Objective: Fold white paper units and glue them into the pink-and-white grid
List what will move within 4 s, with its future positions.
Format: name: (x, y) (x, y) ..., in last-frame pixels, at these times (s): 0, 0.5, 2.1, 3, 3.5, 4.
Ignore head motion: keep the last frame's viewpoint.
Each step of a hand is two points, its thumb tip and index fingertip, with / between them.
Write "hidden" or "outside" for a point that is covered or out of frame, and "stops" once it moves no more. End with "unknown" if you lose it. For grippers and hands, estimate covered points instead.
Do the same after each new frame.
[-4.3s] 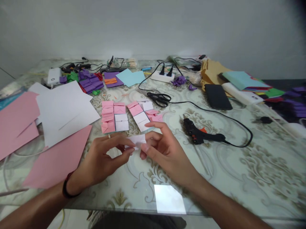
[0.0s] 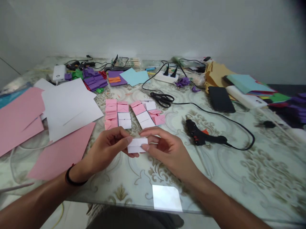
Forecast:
small folded white paper unit: (137, 146) (139, 146) (133, 142) (136, 139) stops
black hot glue gun: (201, 135) (201, 135) (217, 126) (173, 149) (167, 149) (168, 150)
left hand: (134, 137)/(132, 145) (137, 144)/(135, 144) (129, 136)/(129, 135) (127, 134)/(125, 136) (128, 135)/(129, 138) (128, 136)/(128, 139)
right hand: (142, 145)/(141, 137) (145, 143)/(141, 139) (211, 131)/(210, 129) (158, 153)/(164, 155) (155, 151)/(164, 156) (156, 150)/(165, 156)

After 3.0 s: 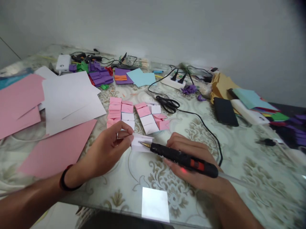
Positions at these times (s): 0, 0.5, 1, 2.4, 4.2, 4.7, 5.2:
small folded white paper unit: (142, 143) (143, 144) (143, 144) (139, 137) (134, 134) (134, 134) (140, 141)
black hot glue gun: (184, 160) (177, 160) (178, 160) (188, 153) (188, 147) stops
left hand: (131, 137)/(130, 139) (133, 138)/(133, 141) (132, 139)/(133, 142) (126, 132)/(127, 133) (125, 127)/(128, 129) (125, 128)/(129, 130) (127, 133)/(135, 137)
right hand: (164, 161)/(171, 164) (160, 159)/(170, 166) (161, 157)/(171, 166) (169, 150)/(183, 160) unknown

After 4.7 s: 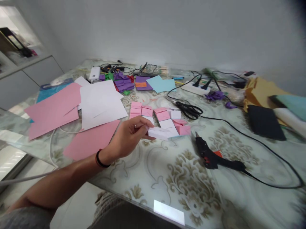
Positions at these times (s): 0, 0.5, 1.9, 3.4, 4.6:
small folded white paper unit: (159, 133) (165, 139) (161, 156) (164, 146) (165, 142)
left hand: (150, 127)/(154, 130) (152, 132)/(160, 136) (161, 152)/(159, 157) (160, 140)/(160, 139) (167, 150)/(170, 135)

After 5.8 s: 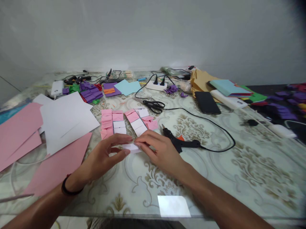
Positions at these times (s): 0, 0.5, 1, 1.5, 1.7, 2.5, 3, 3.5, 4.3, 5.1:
small folded white paper unit: (131, 148) (128, 146) (119, 140) (122, 140) (125, 141) (129, 145) (129, 145) (128, 144) (126, 143) (124, 142)
black hot glue gun: (178, 142) (178, 142) (175, 144) (185, 135) (165, 147) (157, 156) (158, 156) (160, 154) (161, 149) (161, 146)
left hand: (130, 151)/(132, 140) (123, 140)/(124, 137) (115, 139)/(121, 142) (118, 145)/(125, 133) (122, 148)/(128, 133) (126, 155)/(133, 135) (126, 154)/(132, 135) (125, 154)/(131, 134) (123, 151)/(129, 132) (121, 150)/(127, 132)
right hand: (138, 142)/(134, 145) (154, 133)/(149, 133) (183, 148)/(173, 138) (169, 138)/(175, 142) (151, 148)/(159, 153) (147, 159)/(153, 162) (146, 157)/(156, 161) (148, 155)/(157, 160) (151, 150)/(160, 156) (151, 147)/(161, 153)

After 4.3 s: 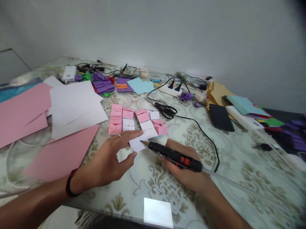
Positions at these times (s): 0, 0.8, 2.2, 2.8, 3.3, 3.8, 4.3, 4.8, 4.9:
small folded white paper unit: (138, 142) (137, 141) (142, 155) (145, 159) (148, 160) (143, 165) stops
black hot glue gun: (175, 156) (176, 153) (183, 138) (192, 141) stops
left hand: (133, 150)/(144, 132) (131, 149)/(142, 132) (140, 164)/(150, 148) (139, 162)/(154, 154) (143, 156)/(143, 166) (141, 159)/(140, 164) (138, 163)/(136, 170) (139, 161)/(133, 169) (141, 161)/(135, 168)
right hand: (162, 155)/(172, 163) (163, 151)/(173, 160) (188, 135)/(185, 130) (151, 153)/(150, 155) (148, 159)/(152, 158) (147, 161)/(149, 164) (142, 165)/(143, 167) (142, 164)/(144, 167) (143, 162)/(144, 167)

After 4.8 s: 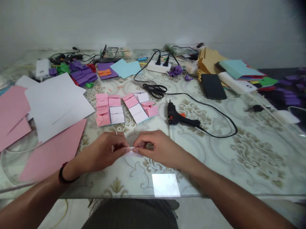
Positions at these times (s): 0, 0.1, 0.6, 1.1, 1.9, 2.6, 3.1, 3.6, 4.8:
small folded white paper unit: (132, 151) (132, 149) (133, 143) (131, 147) (131, 145) (132, 141) (131, 137) (130, 136) (131, 144)
left hand: (129, 147)/(125, 155) (131, 147)/(126, 154) (129, 142)/(128, 147) (126, 142)/(129, 146) (127, 142)/(129, 146) (127, 138)/(132, 139) (123, 134)/(126, 136) (125, 131)/(127, 129) (126, 142)/(127, 146)
right hand: (133, 149)/(135, 151) (133, 147)/(135, 151) (134, 141)/(136, 144) (135, 144)/(134, 147) (136, 142)/(135, 147) (138, 137)/(137, 141) (139, 134)/(137, 139) (138, 135)/(138, 138) (140, 142)/(142, 146)

